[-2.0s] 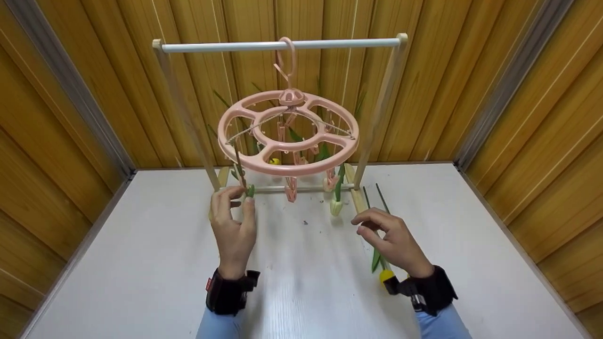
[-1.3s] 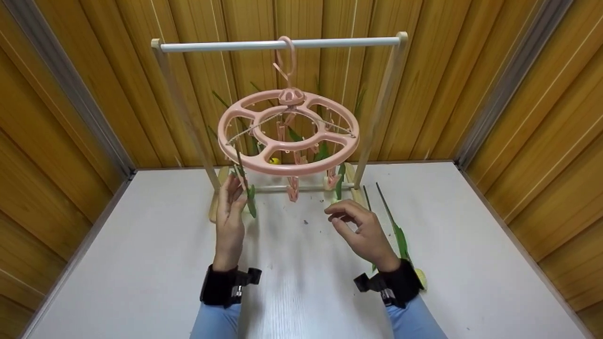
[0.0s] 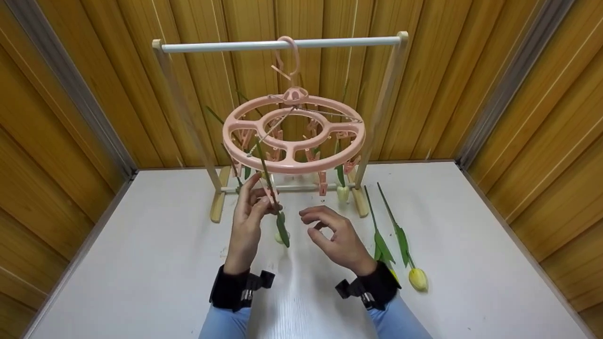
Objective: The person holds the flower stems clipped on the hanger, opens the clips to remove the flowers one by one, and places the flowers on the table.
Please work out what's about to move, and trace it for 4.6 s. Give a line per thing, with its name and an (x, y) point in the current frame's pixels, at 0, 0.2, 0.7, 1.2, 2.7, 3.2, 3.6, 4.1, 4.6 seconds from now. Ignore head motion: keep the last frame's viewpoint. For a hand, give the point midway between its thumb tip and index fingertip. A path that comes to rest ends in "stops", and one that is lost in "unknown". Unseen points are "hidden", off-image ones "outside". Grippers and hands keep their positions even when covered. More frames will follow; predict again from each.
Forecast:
white tulip: (278, 210) (284, 212) (293, 212) (297, 214) (303, 219) (305, 218) stops
pink clip: (270, 196) (275, 195) (281, 195) (281, 197) (286, 198) stops
left hand: (269, 187) (274, 188) (279, 192) (279, 195) (284, 195) stops

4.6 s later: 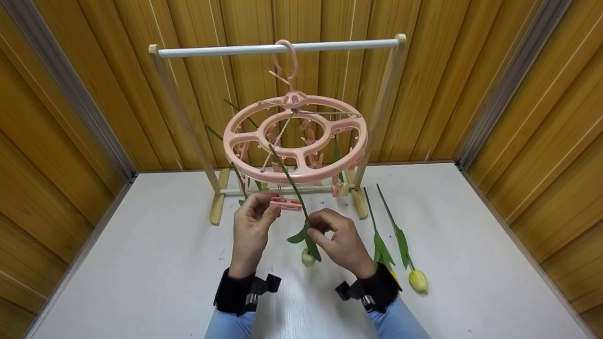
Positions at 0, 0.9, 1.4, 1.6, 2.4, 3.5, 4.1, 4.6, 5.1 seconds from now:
white tulip: (307, 219) (313, 219) (331, 214) (337, 212) (361, 206) (382, 213) (380, 216) (376, 221) (371, 228)
pink clip: (286, 204) (283, 201) (276, 195) (273, 194) (256, 187) stops
left hand: (284, 203) (281, 199) (274, 195) (269, 192) (263, 194) (293, 203) (297, 205) stops
right hand: (311, 231) (318, 230) (334, 223) (341, 221) (364, 214) (385, 219) (384, 222) (381, 224) (374, 228)

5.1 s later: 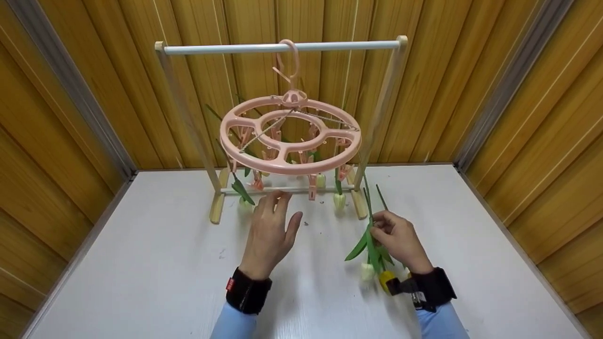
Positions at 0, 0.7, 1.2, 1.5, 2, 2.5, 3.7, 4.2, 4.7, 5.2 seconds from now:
white tulip: (370, 227) (363, 234) (358, 239) (355, 243) (354, 248) (354, 250) (356, 259) stops
left hand: (302, 205) (303, 208) (303, 209) (303, 209) (304, 209) (304, 210) (282, 200) (243, 187) (224, 166) (222, 152)
right hand: (374, 227) (369, 234) (366, 240) (365, 244) (361, 249) (357, 252) (357, 244) (346, 238) (329, 223) (315, 219)

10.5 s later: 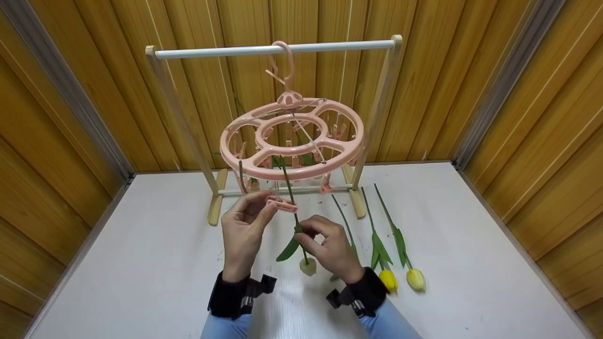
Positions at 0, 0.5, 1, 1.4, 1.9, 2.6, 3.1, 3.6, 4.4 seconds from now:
white tulip: (298, 226) (298, 225) (299, 225) (302, 223) (310, 220) (329, 219) (341, 216) (353, 213) (368, 212)
pink clip: (283, 204) (282, 204) (280, 204) (277, 202) (273, 197) (265, 193) (261, 190) stops
left hand: (277, 202) (278, 203) (274, 203) (272, 202) (268, 197) (258, 194) (253, 192) (253, 192) (260, 196)
right hand: (300, 236) (300, 235) (301, 234) (303, 233) (313, 230) (332, 229) (343, 226) (355, 223) (371, 217)

